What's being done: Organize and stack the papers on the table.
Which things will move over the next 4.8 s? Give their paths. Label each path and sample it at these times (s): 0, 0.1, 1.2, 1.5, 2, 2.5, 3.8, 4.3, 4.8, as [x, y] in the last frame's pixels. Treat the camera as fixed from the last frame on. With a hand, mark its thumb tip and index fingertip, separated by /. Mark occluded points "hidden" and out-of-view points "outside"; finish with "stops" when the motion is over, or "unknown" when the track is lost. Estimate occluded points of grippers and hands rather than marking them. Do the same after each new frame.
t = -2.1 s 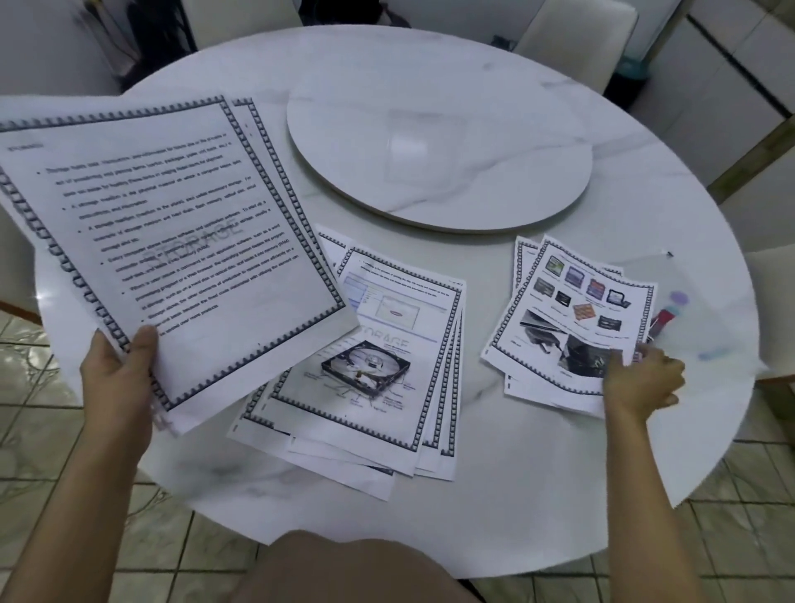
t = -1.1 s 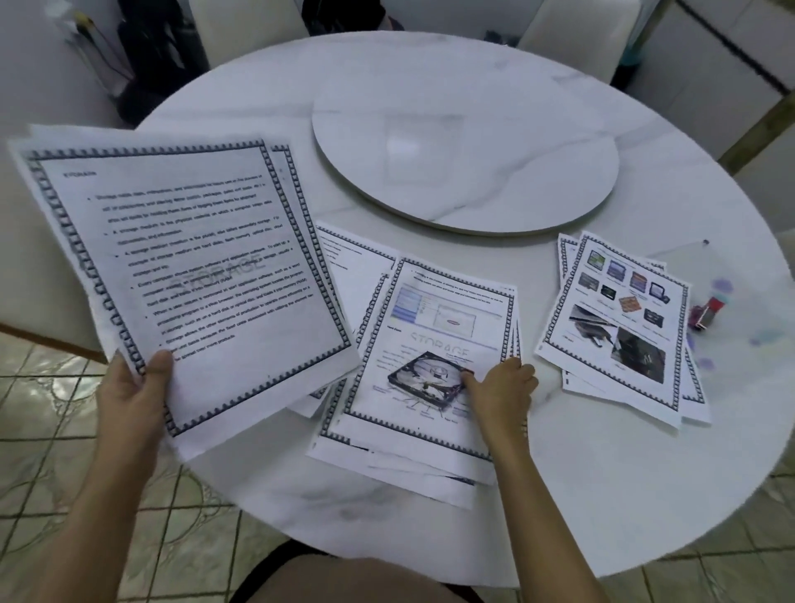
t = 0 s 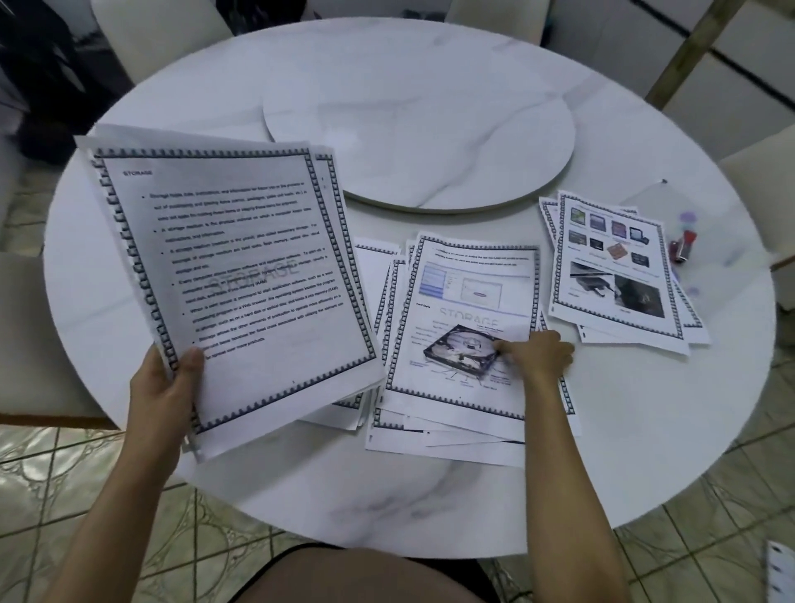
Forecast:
stack of printed STORAGE pages: [246, 283] [248, 282] [270, 255] [368, 241] [417, 284] [427, 262] [445, 233] [404, 306] [372, 297]
sheet with hard drive diagram: [466, 329] [466, 328] [469, 301] [521, 276] hidden hidden hidden hidden hidden
sheet with text and monitor picture: hidden hidden hidden hidden hidden hidden [475, 366] [475, 366] [485, 327]
left hand: [194, 345]/[193, 324] [195, 345]/[192, 325] [221, 311]/[225, 290] [295, 298]/[307, 281] [341, 321]/[351, 305] [356, 305]/[356, 282] [398, 298]/[389, 279] [359, 334]/[354, 322] [325, 335]/[323, 319]
right hand: [489, 340]/[542, 344] [491, 343]/[546, 339] [535, 292]/[537, 309] [533, 265]/[518, 270] [505, 290]/[494, 275] [521, 262]/[509, 271] [505, 304]/[494, 294] [481, 326]/[472, 318] [508, 346]/[558, 338]

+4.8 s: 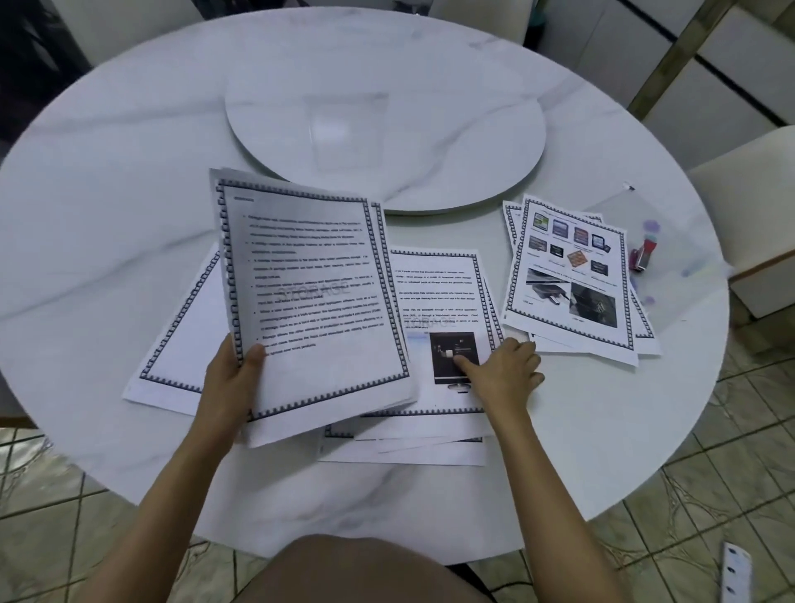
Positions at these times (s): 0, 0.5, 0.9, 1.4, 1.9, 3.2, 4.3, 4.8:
stack of printed STORAGE pages: [313, 301] [245, 309] [225, 316] [232, 312] [257, 319] [245, 323] [138, 246] [217, 222]
sheet with text and monitor picture: [435, 333] [429, 335] [426, 323] [497, 245] [536, 273] [537, 282] stops
bordered text sheet: hidden hidden hidden [442, 341] [442, 341] [440, 338] [400, 333] [383, 207]
left hand: [258, 339]/[260, 322] [195, 353]/[192, 332] [176, 363]/[172, 345] [188, 363]/[185, 345] [208, 362]/[207, 346] [191, 377]/[189, 352] [89, 335]/[90, 314] [164, 298]/[171, 281]
right hand: [458, 353]/[509, 346] [462, 356]/[518, 347] [475, 330]/[483, 337] [563, 254]/[558, 267] [598, 279]/[600, 283] [481, 373]/[493, 370] [444, 368]/[436, 358] [409, 272]/[392, 277]

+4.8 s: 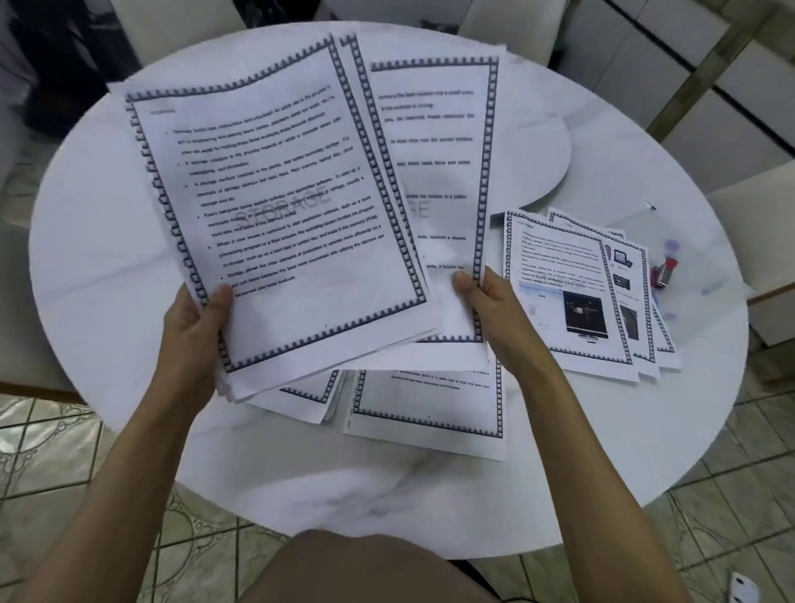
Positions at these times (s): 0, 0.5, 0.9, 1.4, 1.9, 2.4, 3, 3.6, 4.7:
stack of printed STORAGE pages: [278, 211] [356, 244] [380, 224] [383, 264] [289, 264] [275, 258] [300, 211] [408, 283] [446, 270]
bordered text sheet: [429, 395] [429, 395] [429, 395] [429, 395] [457, 362] [453, 366] [452, 347] hidden hidden
left hand: [224, 279]/[233, 263] [286, 287]/[286, 266] [321, 282]/[308, 267] [327, 312]/[325, 295] [251, 315]/[239, 296] [231, 308]/[229, 295] [246, 268]/[247, 256] [342, 308]/[346, 295] [391, 312]/[384, 305]
right hand: [452, 269]/[434, 273] [476, 262]/[448, 253] [461, 282]/[458, 267] [447, 312]/[443, 313] [476, 382]/[525, 381] [492, 395]/[537, 390] [508, 355]/[502, 340] [504, 293]/[490, 279] [498, 328]/[506, 298]

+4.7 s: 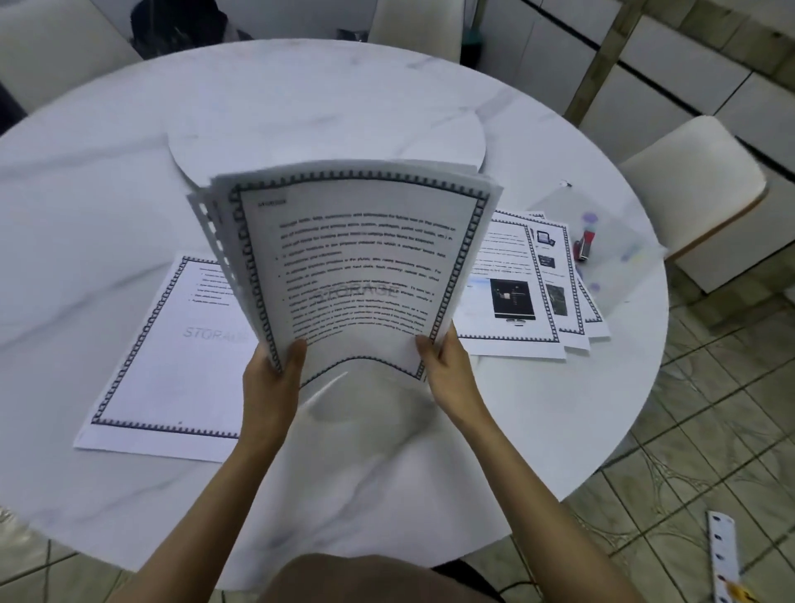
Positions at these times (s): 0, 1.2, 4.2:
stack of printed STORAGE pages: [354, 283] [301, 283] [299, 271]
sheet with memory card pictures: [551, 270] [551, 270] [513, 272]
sheet with text and monitor picture: [503, 281] [487, 282] [426, 357]
left hand: [301, 336]/[297, 330] [274, 352]/[260, 327] [302, 359]/[306, 350]
right hand: [416, 332]/[423, 300] [534, 301]/[563, 293] [561, 297]/[570, 292]

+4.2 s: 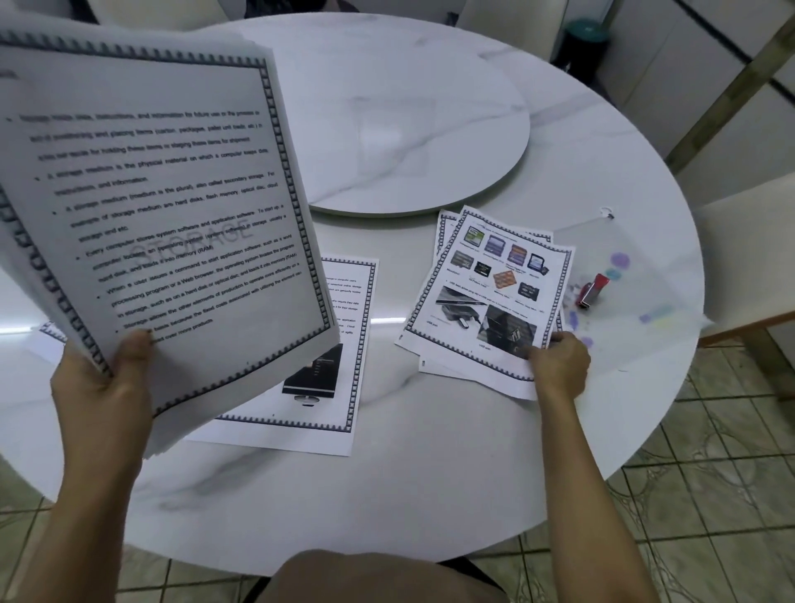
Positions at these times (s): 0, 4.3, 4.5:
stack of printed STORAGE pages: [168, 236] hidden [101, 260]
bordered sheet with short paragraphs: hidden [318, 307] [309, 329]
right hand: [533, 342]/[550, 339] [379, 362]/[370, 354] [363, 375]/[357, 373]

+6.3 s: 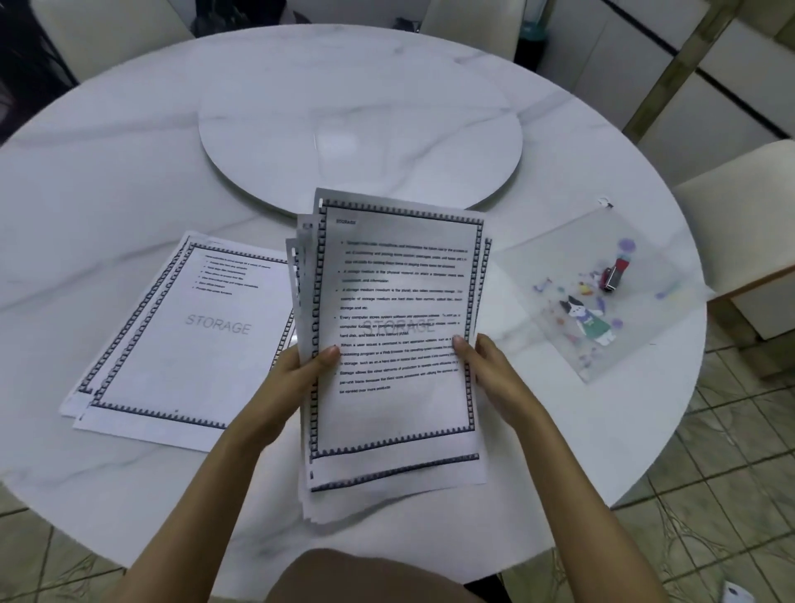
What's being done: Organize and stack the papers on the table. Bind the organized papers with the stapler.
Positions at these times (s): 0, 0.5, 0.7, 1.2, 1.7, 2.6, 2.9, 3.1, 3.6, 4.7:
stack of printed STORAGE pages: [393, 336] [419, 250] [424, 254] [430, 252] [431, 271] [415, 280] [419, 342] [419, 377] [412, 368] [418, 368]
left hand: [351, 343]/[351, 342] [343, 286]/[327, 268] [343, 292]/[318, 267] [357, 289]/[338, 269] [349, 281]/[346, 277] [352, 319]/[352, 301] [361, 352]/[360, 335] [368, 382]/[362, 367] [368, 385]/[343, 369] [341, 333]/[343, 343]
right hand: [450, 331]/[448, 336] [504, 249]/[500, 236] [507, 256]/[498, 248] [508, 270]/[506, 260] [514, 262]/[511, 260] [490, 297]/[477, 289] [487, 327]/[480, 337] [483, 357]/[475, 349] [475, 373]/[474, 348] [623, 278]/[633, 274]

